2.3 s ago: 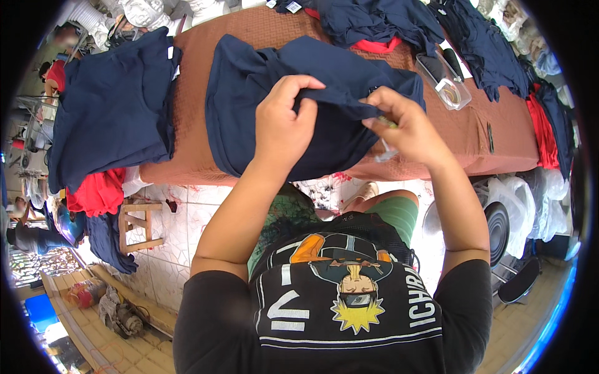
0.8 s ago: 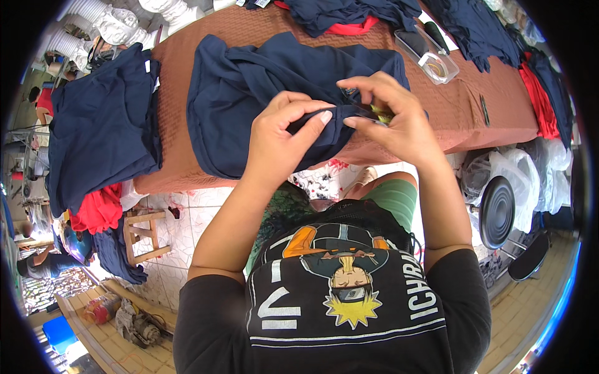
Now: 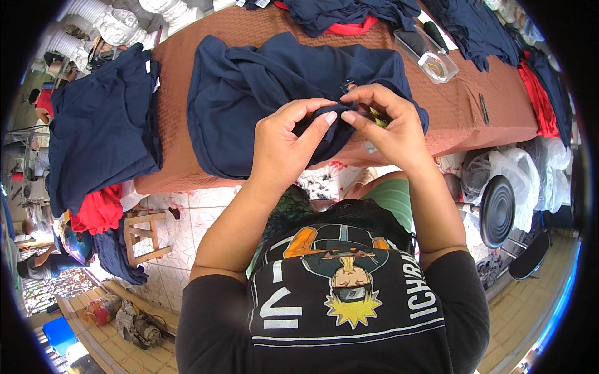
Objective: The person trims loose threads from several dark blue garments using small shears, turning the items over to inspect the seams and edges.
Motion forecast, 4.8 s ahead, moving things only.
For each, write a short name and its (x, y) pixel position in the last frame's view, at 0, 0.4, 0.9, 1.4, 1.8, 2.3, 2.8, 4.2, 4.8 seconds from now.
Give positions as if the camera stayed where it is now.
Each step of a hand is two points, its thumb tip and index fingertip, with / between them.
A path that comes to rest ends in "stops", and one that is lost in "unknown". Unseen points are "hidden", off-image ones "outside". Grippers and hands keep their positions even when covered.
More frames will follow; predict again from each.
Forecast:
dark blue shirt: (276, 92) (276, 92) (277, 92) (276, 93) (307, 102) (266, 17) (295, 108) (277, 28) (303, 104)
small yellow thread shears: (372, 113) (371, 113) (371, 113) (372, 113) (473, 99) hidden (467, 86) (482, 78) (401, 117)
left hand: (330, 118)/(329, 103) (329, 119)/(329, 105) (331, 121)/(331, 107) (329, 119)/(329, 104) (300, 85)/(297, 64) outside (364, 228)/(370, 219) (155, 35)/(143, 30) (254, 176)/(246, 175)
right hand: (344, 118)/(348, 101) (351, 121)/(354, 105) (351, 120)/(356, 107) (349, 123)/(352, 103) (450, 77)/(452, 57) unknown

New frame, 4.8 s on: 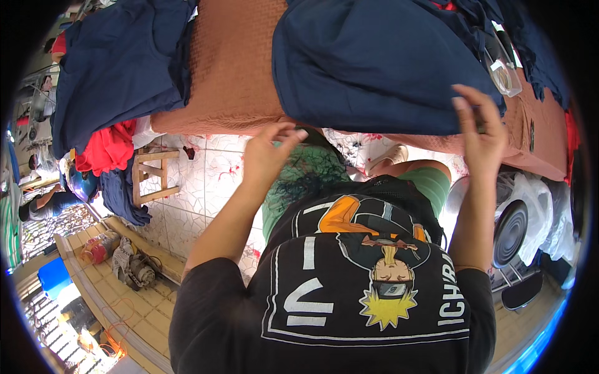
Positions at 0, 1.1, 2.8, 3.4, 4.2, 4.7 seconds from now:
dark blue shirt: (379, 65) (390, 47) (402, 38) hidden (369, 28) (380, 39)
small yellow thread shears: (478, 120) (425, 107) (477, 93) (471, 97) (467, 100) (456, 121)
left hand: (299, 128)/(289, 125) (355, 85)/(357, 81) (382, 41)/(403, 10) unknown
right hand: (458, 99)/(459, 87) (401, 116)/(410, 81) (472, 86)/(478, 52) unknown

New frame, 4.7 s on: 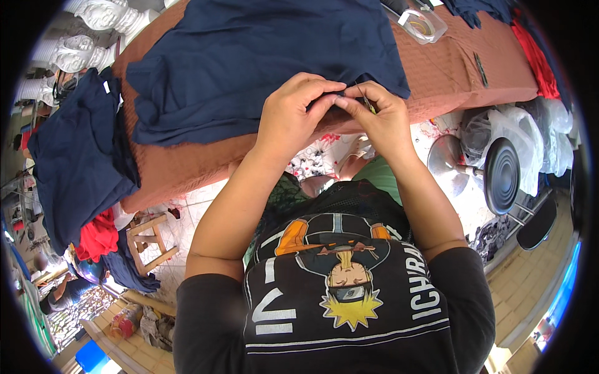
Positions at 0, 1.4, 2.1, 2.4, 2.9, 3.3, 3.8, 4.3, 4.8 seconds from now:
dark blue shirt: (267, 61) (259, 51) (253, 67) (245, 71) (241, 75) (244, 74) (240, 77) (240, 77) (247, 69)
small yellow thread shears: (369, 104) (376, 101) (374, 107) (393, 103) (379, 104) (371, 105) (368, 107) (364, 103) (373, 119)
left hand: (333, 99)/(338, 82) (255, 80)/(283, 77) (333, 102)/(333, 96) (333, 100)/(336, 98) (336, 102)/(336, 99) (319, 100)/(320, 96) (319, 96)/(319, 97) (320, 98)/(320, 96) (260, 138)/(267, 153)
right hand: (340, 102)/(345, 95) (342, 108)/(344, 100) (351, 113)/(350, 96) (379, 112)/(377, 93) (365, 113)/(362, 100) (343, 115)/(344, 101) (349, 122)/(351, 99) (355, 112)/(351, 96) (355, 124)/(344, 111)

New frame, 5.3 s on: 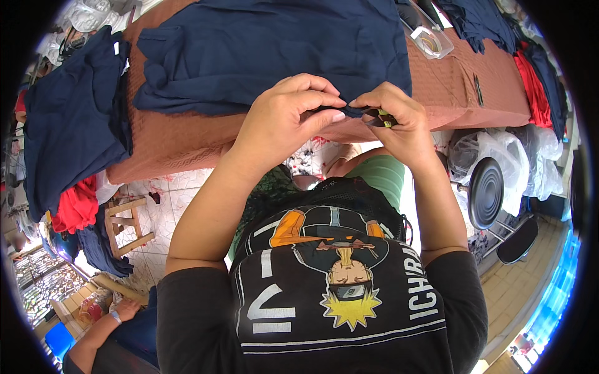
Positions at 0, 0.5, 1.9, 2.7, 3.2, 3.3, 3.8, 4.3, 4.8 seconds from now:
dark blue shirt: (273, 53) (274, 56) (273, 56) (272, 55) (273, 56) (273, 56) (275, 56) (275, 56) (271, 21)
small yellow thread shears: (382, 117) (380, 119) (386, 105) (381, 107) (382, 108) (383, 109) (398, 107) (510, 103) (370, 82)
left hand: (334, 119)/(337, 101) (330, 116)/(331, 111) (334, 110)/(334, 105) (342, 119)/(339, 111) (340, 121)/(340, 111) (341, 120)/(340, 110) (328, 122)/(322, 135) (323, 147)/(335, 111) (327, 77)/(311, 49)
right hand: (366, 119)/(356, 103) (364, 125)/(355, 104) (371, 114)/(372, 100) (364, 124)/(367, 110) (362, 125)/(364, 115) (362, 124)/(363, 115) (381, 123)/(380, 106) (491, 107)/(489, 81) (358, 85)/(347, 64)

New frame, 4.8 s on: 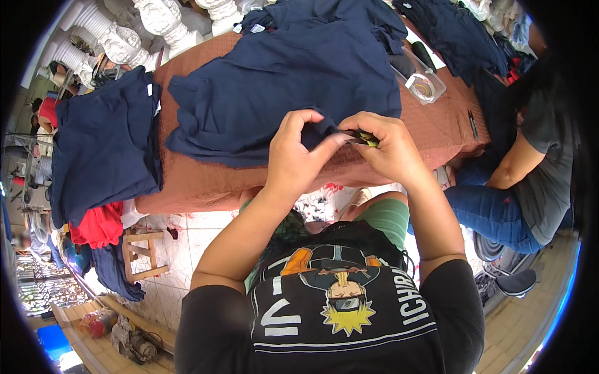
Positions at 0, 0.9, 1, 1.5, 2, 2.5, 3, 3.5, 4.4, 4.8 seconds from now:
dark blue shirt: (285, 92) (274, 102) (274, 102) (275, 103) (241, 96) (241, 96) (265, 88) (277, 121) (232, 74) (241, 55)
small yellow thread shears: (365, 138) (357, 143) (355, 143) (371, 136) (359, 108) (352, 94) (478, 78) (407, 114) (413, 119) (416, 121)
left hand: (331, 136)/(317, 113) (319, 153)/(334, 133) (319, 153)/(333, 132) (332, 148)/(341, 133) (177, 114)/(184, 86) (258, 269)/(293, 207) (155, 89)/(156, 72) (190, 106)/(191, 98) (73, 165)/(72, 140) (111, 65)/(141, 63)
right hand: (356, 142)/(346, 125) (340, 154)/(343, 126) (346, 152)/(348, 130) (358, 146)/(361, 123) (465, 340)/(444, 349) (352, 96)/(342, 83) (456, 64)/(449, 59) (402, 117)/(405, 107) (532, 125)/(521, 89) outside

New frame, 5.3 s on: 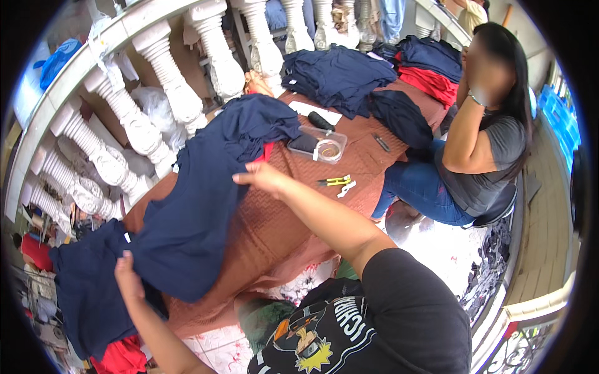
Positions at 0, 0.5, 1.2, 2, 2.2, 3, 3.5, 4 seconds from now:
dark blue shirt: (192, 215) (184, 203) (168, 239) (212, 235) (226, 238) (218, 238) (140, 225) (101, 291)
left hand: (126, 250)/(131, 250) (83, 216)/(84, 200) (76, 221)/(75, 216) (247, 225)/(239, 220) (231, 221)/(233, 223) (159, 226)/(152, 231) (80, 200)/(82, 204) (69, 352)/(72, 351)
right hand: (232, 178)/(232, 178) (287, 58)/(277, 61) (253, 95)/(252, 99) (276, 191)/(282, 186) (275, 192)/(281, 187) (275, 193)/(276, 191) (249, 77)/(249, 71) (154, 299)/(146, 297)

